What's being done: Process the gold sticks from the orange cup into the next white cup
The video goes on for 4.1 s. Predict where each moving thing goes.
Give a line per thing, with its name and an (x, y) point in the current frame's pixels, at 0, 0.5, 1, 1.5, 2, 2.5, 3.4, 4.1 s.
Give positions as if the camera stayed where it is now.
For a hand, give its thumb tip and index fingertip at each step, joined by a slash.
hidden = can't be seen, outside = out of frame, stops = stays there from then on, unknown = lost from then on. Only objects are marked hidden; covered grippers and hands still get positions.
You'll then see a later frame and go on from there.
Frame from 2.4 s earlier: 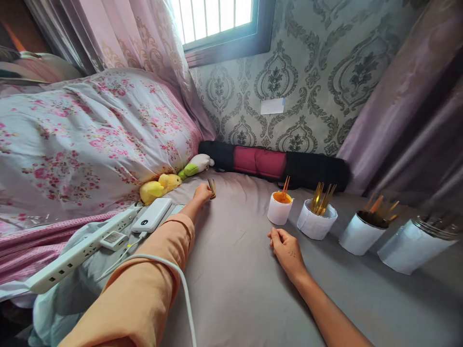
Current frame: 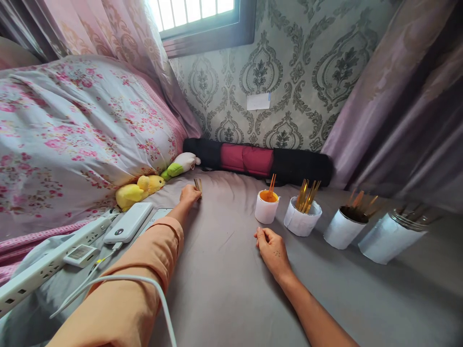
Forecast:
gold long-handled spoon: hidden hidden (200, 185) (202, 193) (209, 200) (221, 211) (235, 218) (244, 215)

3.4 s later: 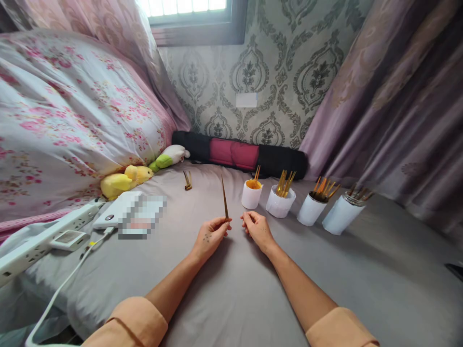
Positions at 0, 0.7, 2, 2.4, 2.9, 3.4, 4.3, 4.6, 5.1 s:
gold long-handled spoon: (225, 200) (232, 198) (244, 208) (244, 208) (245, 209) (246, 210) (250, 209) stops
left hand: (231, 223)/(234, 220) (229, 226)/(236, 223) (224, 230)/(233, 226) (224, 230)/(232, 226) (227, 230)/(233, 231) (232, 229)/(235, 228) (238, 234)/(241, 228) stops
right hand: (244, 212)/(240, 218) (241, 211)/(238, 215) (242, 214)/(237, 212) (239, 212)/(237, 213) (239, 212)/(237, 214) (242, 211)/(241, 213) (249, 208)/(246, 212) (254, 198)/(250, 203) (263, 183)/(259, 189)

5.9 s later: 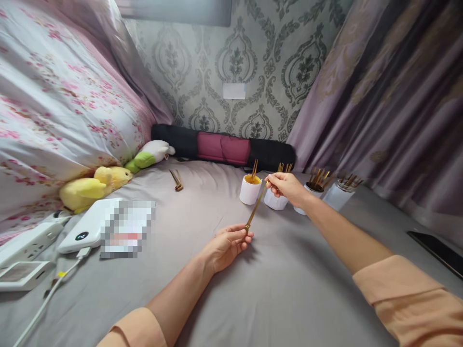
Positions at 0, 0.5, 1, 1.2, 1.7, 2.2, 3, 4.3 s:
gold long-handled spoon: (256, 204) (260, 190) (272, 162) (270, 161) (263, 166) (260, 171) stops
left hand: (247, 233)/(246, 227) (243, 224)/(246, 223) stops
right hand: (267, 176)/(265, 182) (275, 161)/(276, 167) (290, 136)/(287, 145) (286, 134)/(285, 143) (269, 145)/(269, 150) (262, 156)/(262, 161) (261, 161)/(258, 164) (264, 165)/(259, 167)

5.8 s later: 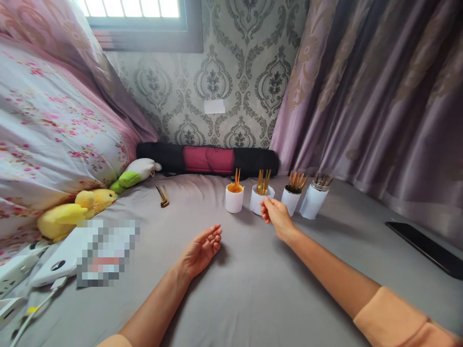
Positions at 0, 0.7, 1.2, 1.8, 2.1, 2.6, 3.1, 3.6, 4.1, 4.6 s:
left hand: (216, 230)/(219, 226) (215, 230)/(216, 226) (213, 229)/(213, 224) (195, 216)/(195, 214) (186, 211)/(185, 210) (163, 208)/(162, 208) (157, 203)/(158, 203) (166, 199)/(165, 199) stops
right hand: (263, 197)/(262, 205) (229, 210)/(226, 218) (229, 211)/(225, 221) stops

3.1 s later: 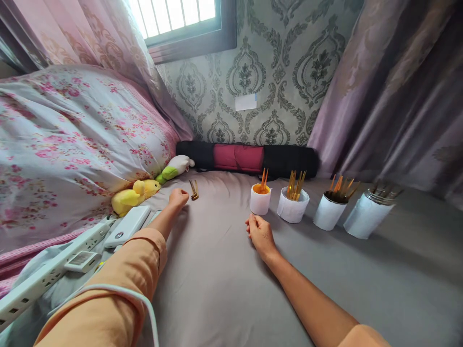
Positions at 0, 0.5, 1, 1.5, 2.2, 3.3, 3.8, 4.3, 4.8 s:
left hand: (188, 197)/(189, 197) (196, 193)/(195, 193) (199, 194)/(196, 196) (197, 195)/(196, 196) stops

